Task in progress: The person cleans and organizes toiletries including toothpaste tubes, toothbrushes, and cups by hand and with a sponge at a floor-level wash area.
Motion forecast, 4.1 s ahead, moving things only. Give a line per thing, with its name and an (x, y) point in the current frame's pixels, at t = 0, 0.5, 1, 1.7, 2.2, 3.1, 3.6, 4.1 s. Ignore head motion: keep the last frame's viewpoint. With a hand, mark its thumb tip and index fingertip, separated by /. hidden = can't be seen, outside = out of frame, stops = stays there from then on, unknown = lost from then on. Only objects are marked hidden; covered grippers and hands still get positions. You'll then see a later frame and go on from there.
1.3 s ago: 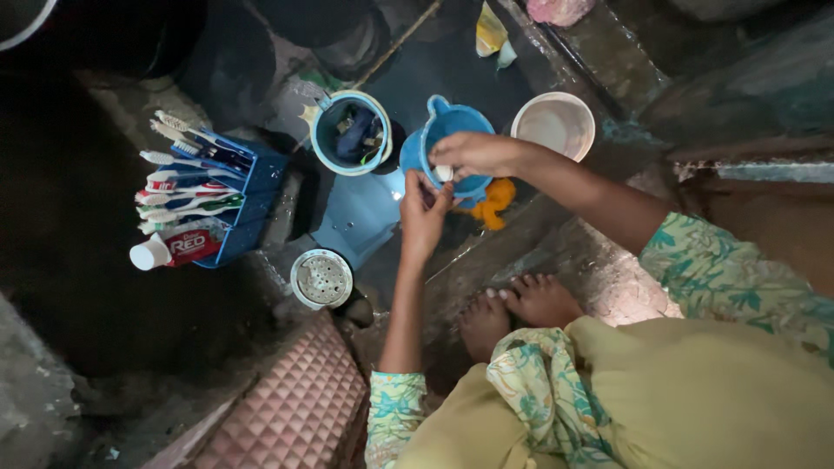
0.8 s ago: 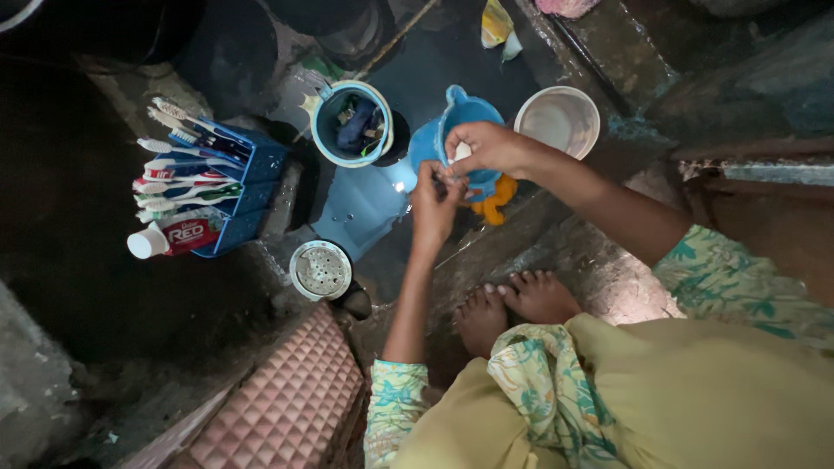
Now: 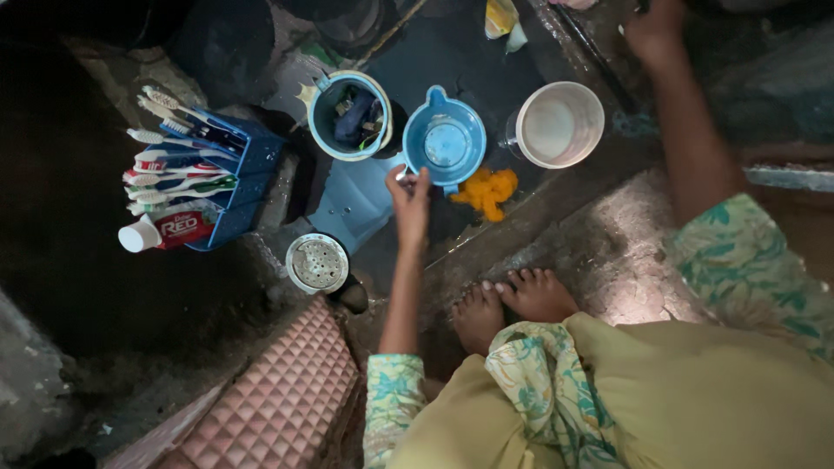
blue plastic mug: (443, 141) (441, 138) (460, 166) (455, 152) (437, 153) (442, 144) (431, 153) (465, 178)
orange scrubbing sponge: (486, 191) (486, 191) (486, 191) (486, 191) (486, 191) (486, 191) (473, 191) (420, 146)
white soap piece: (546, 88) (613, 38) stops
small pale soap piece: hidden hidden hidden hidden (476, 149) (613, 32) (627, 30) (627, 30)
left hand: (426, 174)/(405, 167) (441, 180)/(412, 164) (437, 172)/(427, 148) (420, 156)/(415, 134) (407, 156)/(400, 145) (413, 165)/(391, 154) (405, 176)/(393, 172) (414, 182)/(425, 194)
right hand: (509, 295)/(507, 283) (510, 299)/(508, 285) (512, 298)/(511, 288) (511, 298)/(509, 287) (509, 297)/(505, 284) (505, 296)/(502, 282) (487, 214)/(471, 194) (427, 167)/(422, 133)

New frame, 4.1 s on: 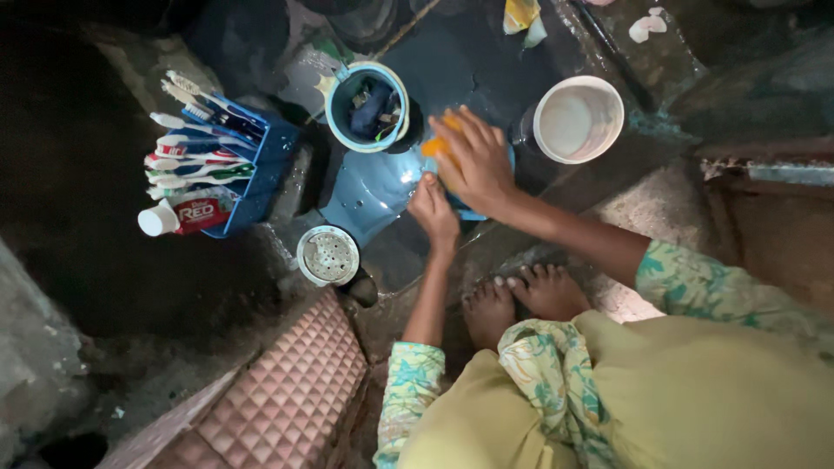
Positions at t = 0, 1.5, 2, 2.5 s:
blue plastic mug: (480, 172) (441, 141) (449, 160) (450, 160)
orange scrubbing sponge: (443, 134) (492, 174) (448, 144) (472, 135)
left hand: (429, 174)/(440, 187) (380, 178)/(398, 172) (411, 180)/(427, 168) (410, 164)/(409, 164)
right hand: (444, 159)/(439, 125) (490, 125)/(471, 135) (454, 178)/(449, 127) (479, 144)/(478, 114)

